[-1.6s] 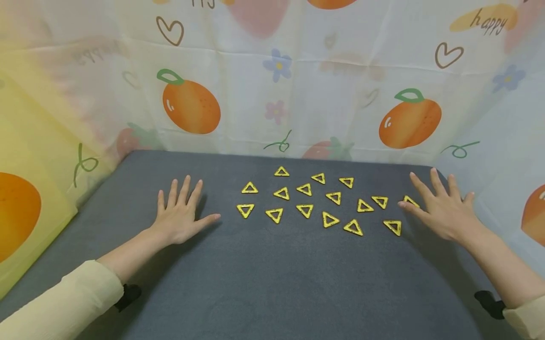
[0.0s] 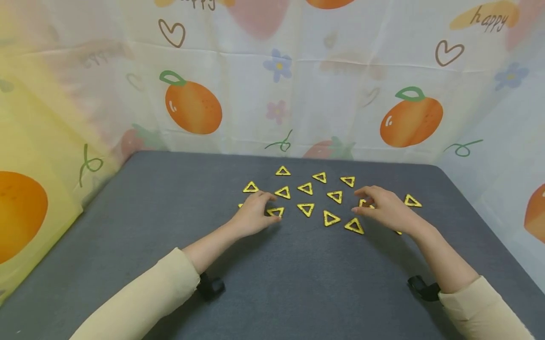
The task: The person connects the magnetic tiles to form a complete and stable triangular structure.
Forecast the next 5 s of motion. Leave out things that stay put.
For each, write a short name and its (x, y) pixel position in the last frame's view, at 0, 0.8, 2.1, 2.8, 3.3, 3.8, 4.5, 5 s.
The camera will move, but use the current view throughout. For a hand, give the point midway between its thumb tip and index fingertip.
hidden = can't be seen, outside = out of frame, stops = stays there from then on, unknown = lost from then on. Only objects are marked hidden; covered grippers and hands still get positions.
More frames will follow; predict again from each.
yellow and red triangular magnetic tile: (354, 226) (354, 226) (352, 223) (323, 226) (297, 242) (287, 255) (284, 260) (282, 261)
right hand: (347, 203) (349, 224) (349, 223) (318, 223) (295, 239) (285, 251) (279, 257) (280, 255)

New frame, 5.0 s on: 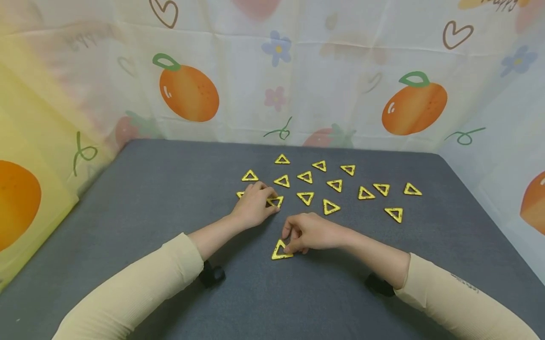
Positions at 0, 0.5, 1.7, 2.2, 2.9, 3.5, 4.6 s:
yellow and red triangular magnetic tile: (276, 201) (275, 201) (265, 226) (270, 236) (277, 242) stops
left hand: (274, 203) (272, 201) (260, 220) (264, 232) (274, 245) stops
right hand: (279, 245) (278, 248) (277, 248) (278, 248) (280, 246) (280, 247) (390, 168)

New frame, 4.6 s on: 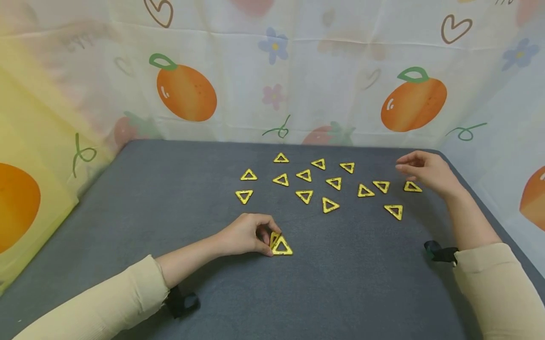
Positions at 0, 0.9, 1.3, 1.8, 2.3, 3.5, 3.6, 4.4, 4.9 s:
yellow and red triangular magnetic tile: (412, 187) (411, 187) (411, 186) (411, 186) (390, 165) (300, 219) (297, 223) (290, 239) (287, 239)
right hand: (389, 165) (403, 182) (402, 183) (405, 180) (384, 162) (296, 214) (293, 218) (285, 236) (281, 240)

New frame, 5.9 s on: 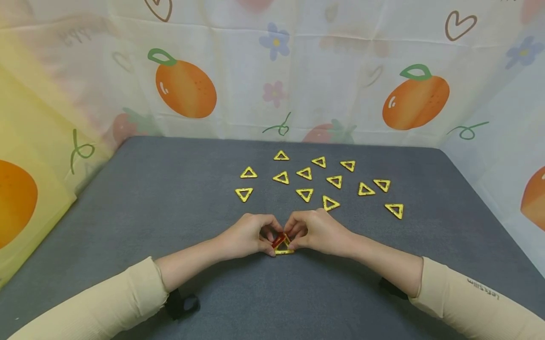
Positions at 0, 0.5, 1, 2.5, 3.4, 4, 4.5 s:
right hand: (281, 242) (281, 242) (281, 242) (354, 194) (393, 202) (390, 210) (389, 209)

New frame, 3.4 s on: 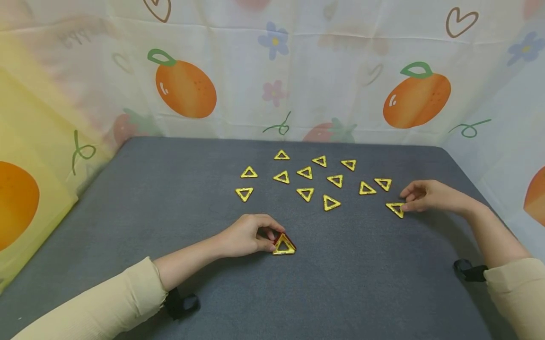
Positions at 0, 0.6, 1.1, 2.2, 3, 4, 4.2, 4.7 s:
yellow and red triangular magnetic tile: (396, 209) (397, 209) (398, 209) (369, 214) (314, 228) (280, 249) stops
right hand: (394, 202) (391, 209) (390, 208) (362, 214) (309, 226) (278, 245) (278, 244) (284, 241)

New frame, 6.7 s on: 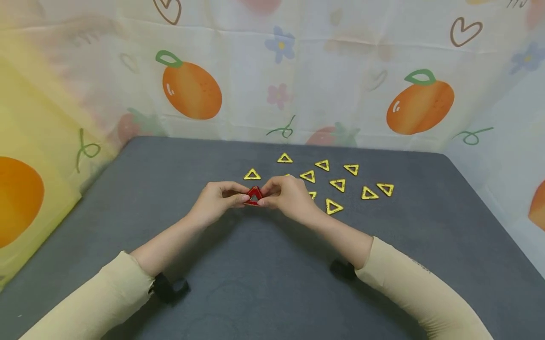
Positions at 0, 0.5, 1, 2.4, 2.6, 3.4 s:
yellow and red triangular magnetic tile: (254, 199) (226, 167) (216, 170) (214, 176) stops
yellow and red triangular magnetic tile: (250, 195) (223, 163) (213, 166) (211, 171) stops
yellow and red triangular magnetic tile: (258, 195) (230, 163) (220, 166) (219, 171) stops
yellow and red triangular magnetic tile: (254, 198) (225, 166) (216, 169) (214, 174) stops
left hand: (246, 195) (216, 164) (207, 166) (209, 174) (209, 173) (212, 155)
right hand: (255, 199) (228, 168) (218, 169) (215, 175) (215, 175) (249, 143)

